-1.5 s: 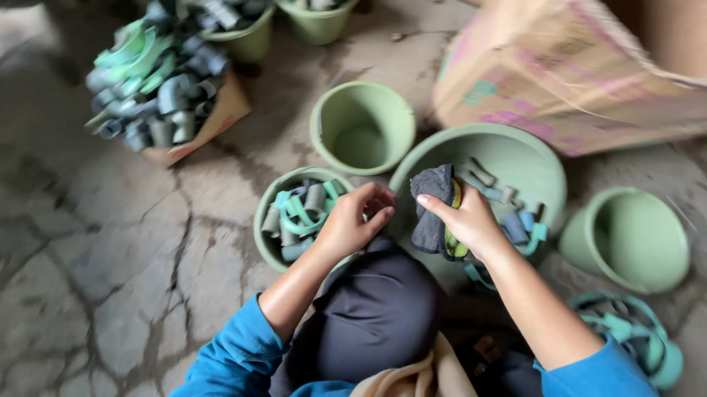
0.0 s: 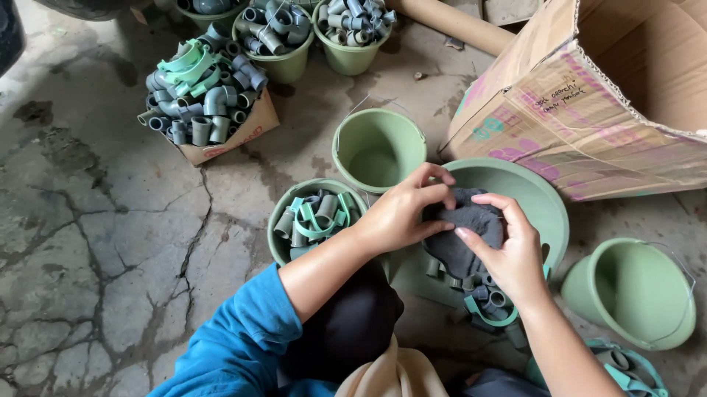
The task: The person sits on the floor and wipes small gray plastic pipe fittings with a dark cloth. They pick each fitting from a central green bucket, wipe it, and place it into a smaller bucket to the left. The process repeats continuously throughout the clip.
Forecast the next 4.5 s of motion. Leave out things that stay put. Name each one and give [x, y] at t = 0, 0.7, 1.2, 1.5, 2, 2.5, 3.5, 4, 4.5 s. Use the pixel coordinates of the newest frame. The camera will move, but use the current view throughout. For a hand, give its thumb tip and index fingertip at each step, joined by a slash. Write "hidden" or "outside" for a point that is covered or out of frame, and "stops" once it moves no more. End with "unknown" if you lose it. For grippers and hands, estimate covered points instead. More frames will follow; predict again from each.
dark gray cloth with yellow-green trim: [464, 229] [532, 248] [559, 286] [559, 278] [555, 277] [562, 280] [560, 297] [552, 319] [562, 283]
blue-gray threaded pipe fitting: [440, 238] [440, 238] [440, 238] [453, 236] [480, 230] [519, 222] [557, 272] [569, 291] [543, 274]
left hand: [449, 227]/[448, 208] [544, 195]/[552, 184] [449, 231]/[445, 227] [434, 232]/[429, 228] [435, 231]/[431, 231] [512, 234]/[519, 217] [566, 271]/[533, 299] [569, 316]/[551, 275] [548, 249]/[524, 280]
right hand: [458, 231]/[478, 198] [553, 234]/[532, 220] [588, 258]/[555, 267] [596, 248]/[559, 256] [583, 253]/[554, 260] [604, 254]/[570, 258] [584, 267]/[585, 273] [578, 267]/[561, 284] [544, 276]/[563, 266]

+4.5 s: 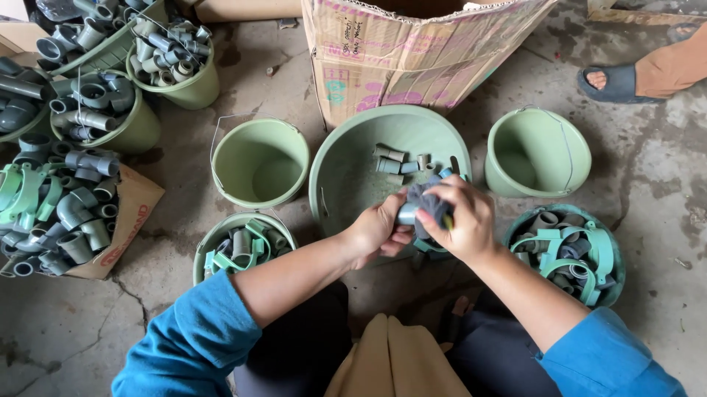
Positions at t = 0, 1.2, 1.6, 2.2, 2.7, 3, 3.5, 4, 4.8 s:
dark gray cloth with yellow-green trim: [432, 210] [428, 216] [431, 222] [430, 222] [462, 224] [458, 220] [442, 227] [454, 226] [440, 245]
blue-gray threaded pipe fitting: [408, 214] [406, 209] [418, 209] [411, 207] [402, 187] [408, 193] [402, 191] [420, 201] [407, 204]
left hand: [407, 187]/[402, 225] [425, 230]/[405, 193] [419, 199]/[405, 199] [411, 210]/[401, 204] [381, 172]/[394, 201] [389, 180]/[397, 204] [390, 180]/[403, 172] [421, 215]/[425, 189] [405, 199]/[409, 187]
right hand: [415, 213]/[426, 194] [423, 196]/[422, 170] [430, 193]/[441, 192] [439, 188]/[444, 190] [472, 180]/[462, 183] [448, 213]/[451, 189] [426, 221]/[430, 202] [436, 193]/[449, 190] [420, 229]/[427, 210]

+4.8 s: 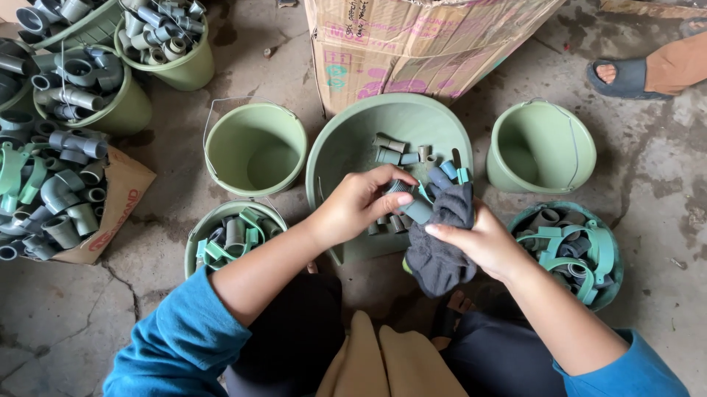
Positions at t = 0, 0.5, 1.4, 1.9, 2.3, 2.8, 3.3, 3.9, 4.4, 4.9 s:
dark gray cloth with yellow-green trim: [442, 245] [444, 226] [465, 223] [459, 224] [458, 238] [474, 217] [450, 208] [266, 242] [234, 253] [239, 248]
blue-gray threaded pipe fitting: [410, 203] [407, 205] [412, 203] [420, 223] [412, 227] [405, 210] [422, 214] [227, 242] [212, 282] [251, 293]
left hand: [408, 198]/[413, 184] [414, 204]/[410, 189] [410, 212]/[420, 185] [418, 232]/[432, 206] [411, 236]/[426, 213] [412, 205]/[413, 194] [436, 230]/[419, 199] [238, 256]/[219, 231] [221, 291]/[206, 277] [260, 309]/[253, 287]
right hand: [422, 228]/[430, 208] [428, 224]/[441, 203] [448, 215]/[455, 200] [449, 216]/[446, 208] [441, 233]/[451, 218] [455, 223]/[465, 198] [454, 170]/[449, 183] [252, 191]/[253, 205] [195, 241]/[221, 233] [204, 241]/[224, 230]

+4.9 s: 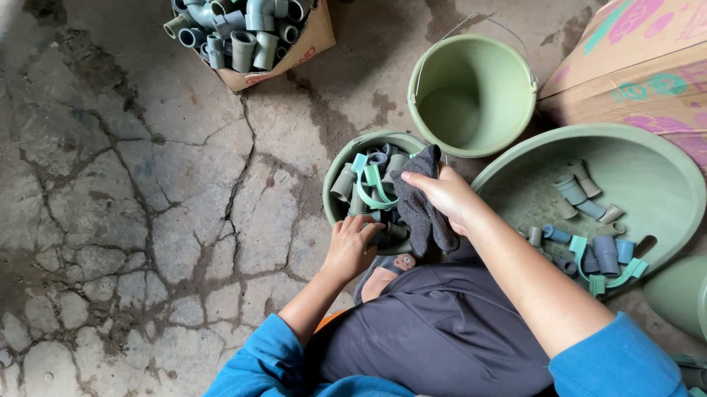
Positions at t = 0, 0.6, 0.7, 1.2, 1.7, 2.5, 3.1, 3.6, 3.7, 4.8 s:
dark gray cloth with yellow-green trim: [422, 203] [504, 194] [550, 208] outside [696, 330] [627, 302] [570, 297] [581, 294] [586, 292] outside
olive-gray threaded pipe fitting: [584, 180] [584, 180] [584, 180] [584, 180] [584, 180] [584, 180] [584, 180] [578, 162] [578, 165] outside
left hand: [372, 251]/[380, 228] [412, 232]/[410, 225] [465, 218]/[459, 205] outside outside/[698, 279] [609, 218]/[597, 197] [585, 173]/[590, 174] [571, 163]/[571, 162] [573, 166]/[572, 164] outside
right hand: [401, 176]/[412, 171] [501, 187]/[516, 166] [552, 211]/[562, 186] outside outside [670, 295]/[643, 292] [596, 281]/[577, 287] [609, 282]/[587, 285] [618, 283]/[594, 285] outside

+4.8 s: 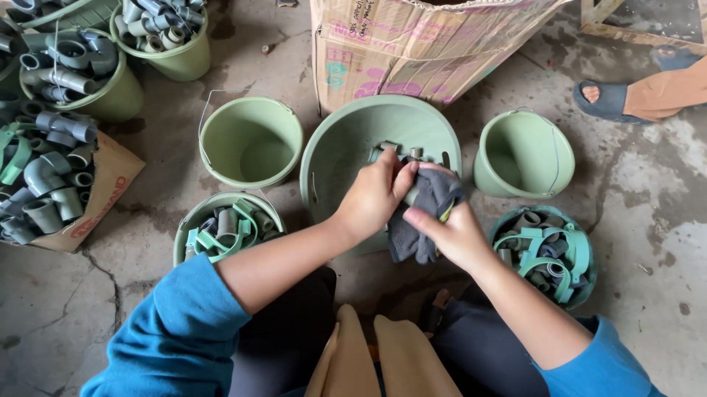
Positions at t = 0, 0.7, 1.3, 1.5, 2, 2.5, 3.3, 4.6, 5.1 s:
dark gray cloth with yellow-green trim: [424, 215] [470, 241] [447, 200] [442, 199] [452, 235] [440, 224] [454, 213] [460, 222] [470, 219]
olive-gray threaded pipe fitting: [411, 192] [443, 209] [427, 205] [422, 204] [408, 201] [430, 203] [435, 195] [419, 191] [427, 198]
left hand: [419, 164]/[401, 176] [440, 223]/[437, 196] [441, 193]/[424, 216] [432, 187]/[414, 215] [416, 213]/[409, 189] [438, 213]/[429, 189] [430, 206]/[419, 182] [415, 195]/[421, 178] [419, 184]/[425, 202]
right hand: [399, 211]/[419, 166] [435, 236]/[437, 205] [438, 220]/[448, 189] [431, 210]/[442, 181] [439, 224]/[435, 205] [438, 184]/[437, 176] [465, 161]/[450, 166] [439, 208]/[441, 198] [442, 200]/[448, 197]

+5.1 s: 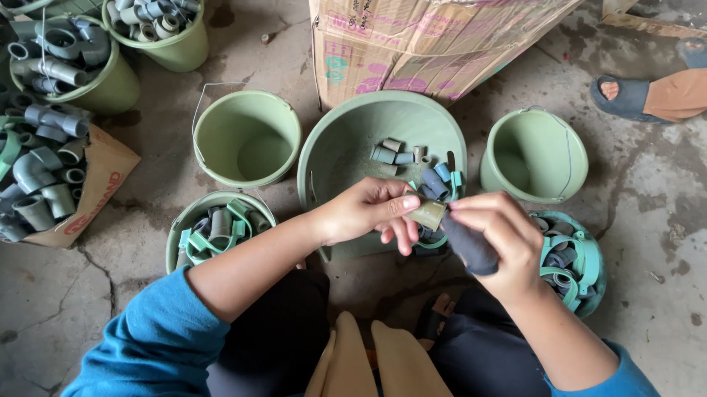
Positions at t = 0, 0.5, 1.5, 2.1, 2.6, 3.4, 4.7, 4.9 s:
dark gray cloth with yellow-green trim: [471, 243] [460, 253] [459, 247] [451, 255] [398, 206] [233, 227] [445, 208] [448, 205]
olive-gray threaded pipe fitting: [425, 212] [429, 217] [414, 230] [417, 204] [357, 229] [218, 276] hidden hidden
left hand: [417, 199]/[423, 218] [420, 223]/[446, 203] [417, 216]/[421, 231] [410, 204]/[416, 193] [365, 232]/[362, 211] [230, 276]/[215, 271] [370, 203]/[370, 200] [356, 223]/[362, 217]
right hand: [440, 221]/[448, 217] [446, 205]/[448, 204] [430, 234]/[439, 222] [430, 220]/[437, 209] [378, 198]/[387, 186] [193, 213]/[221, 208] [447, 194]/[447, 189] [451, 192]/[451, 189]

